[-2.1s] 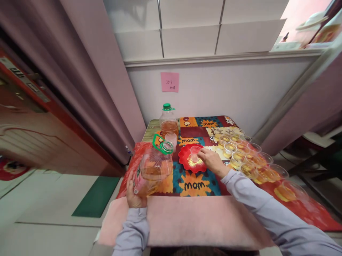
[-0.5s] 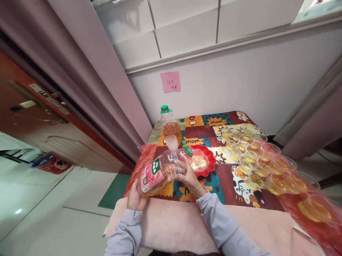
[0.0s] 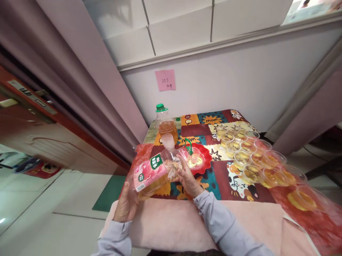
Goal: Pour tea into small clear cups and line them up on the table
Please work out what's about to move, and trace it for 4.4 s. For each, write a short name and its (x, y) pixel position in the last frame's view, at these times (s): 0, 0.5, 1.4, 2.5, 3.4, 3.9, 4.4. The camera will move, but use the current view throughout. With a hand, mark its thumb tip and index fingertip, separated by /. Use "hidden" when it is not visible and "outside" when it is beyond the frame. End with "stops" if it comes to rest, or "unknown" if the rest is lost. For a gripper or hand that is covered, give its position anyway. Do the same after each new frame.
left hand: (127, 179)/(137, 168) (131, 177)/(137, 170) (132, 176)/(138, 170) (137, 174)/(139, 167) stops
right hand: (176, 170)/(176, 155) (178, 168)/(175, 158) (180, 166)/(175, 156) (181, 165)/(175, 158) stops

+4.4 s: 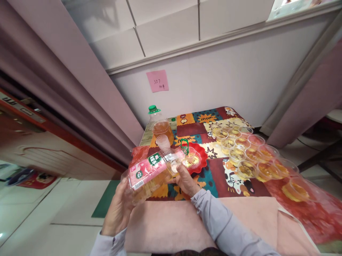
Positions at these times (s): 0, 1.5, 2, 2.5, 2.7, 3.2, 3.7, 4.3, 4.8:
left hand: (131, 178)/(135, 172) (130, 178)/(135, 172) (129, 179)/(134, 173) (130, 178)/(135, 173) (130, 179)/(135, 173) (130, 178)/(135, 173) (129, 179)/(134, 174) (131, 179)/(135, 172) (140, 188)/(133, 178)
right hand: (177, 165)/(170, 160) (177, 165)/(171, 158) (177, 165)/(171, 159) (177, 165)/(171, 159) (177, 165)/(171, 159) (176, 165)/(171, 159) (177, 165)/(171, 160) (175, 166)/(173, 156) (159, 180)/(168, 156)

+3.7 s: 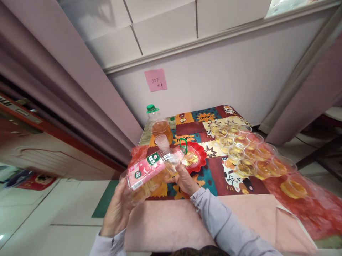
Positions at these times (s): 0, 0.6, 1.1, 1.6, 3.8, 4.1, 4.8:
large open tea bottle with pink label: (153, 173) (153, 174) (153, 174) (144, 178) (145, 181) (146, 180) (147, 179)
small clear plastic cup: (190, 156) (190, 156) (190, 156) (190, 156) (203, 129) stops
left hand: (128, 179)/(133, 174) (130, 179)/(134, 172) (138, 188)/(131, 178) (145, 196)/(128, 186) stops
right hand: (175, 165)/(170, 159) (173, 166)/(171, 156) (157, 180)/(167, 155) (155, 185)/(161, 154) (200, 131)/(203, 124) (192, 128)/(195, 122) (160, 145)/(161, 148)

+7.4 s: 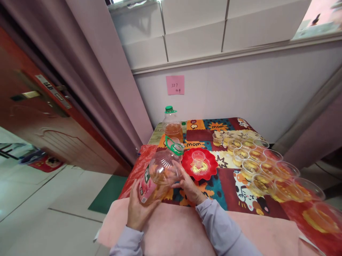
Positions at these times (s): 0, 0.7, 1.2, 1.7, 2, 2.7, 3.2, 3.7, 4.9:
large open tea bottle with pink label: (159, 176) (160, 174) (154, 176) (153, 171) (156, 167) (157, 164) (158, 162) stops
left hand: (157, 197)/(139, 180) (156, 199)/(143, 179) (143, 197)/(129, 176) (142, 190)/(129, 167) (143, 184)/(131, 162) (145, 177)/(134, 156) (147, 174)/(136, 153) (146, 173)/(136, 152) (148, 171)/(138, 150)
right hand: (182, 181)/(173, 161) (181, 172)/(174, 161) (179, 173)/(173, 163) (179, 172)/(179, 157) (180, 170)/(178, 159) (183, 167)/(180, 160) stops

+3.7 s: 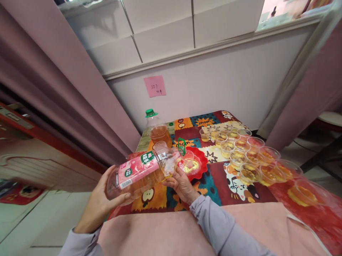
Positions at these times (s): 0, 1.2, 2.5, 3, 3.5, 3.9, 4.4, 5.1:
large open tea bottle with pink label: (144, 171) (144, 170) (143, 171) (143, 172) (143, 172) (143, 172) (143, 178) (142, 190)
left hand: (130, 189)/(117, 166) (131, 186)/(119, 164) (131, 186)/(119, 166) (130, 187)/(117, 166) (130, 187)/(118, 167) (130, 188)/(118, 166) (132, 196)/(117, 173) (141, 214)/(122, 196)
right hand: (171, 172)/(169, 165) (172, 171)/(169, 164) (171, 172)/(168, 165) (171, 172)/(168, 166) (171, 172)/(168, 166) (171, 172)/(169, 166) (171, 172)/(169, 165) (159, 189)/(162, 169)

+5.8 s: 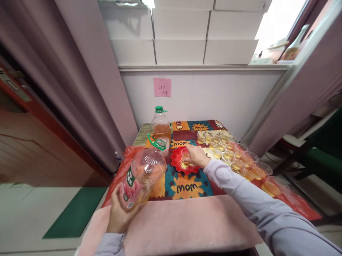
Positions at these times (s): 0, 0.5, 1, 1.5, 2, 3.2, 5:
small clear plastic cup: (186, 156) (188, 150) (203, 140) (204, 140) (204, 143) stops
right hand: (184, 159)/(185, 148) (185, 152)/(188, 141) (201, 141)/(205, 130) (202, 144)/(206, 135) (197, 155)/(201, 149) unknown

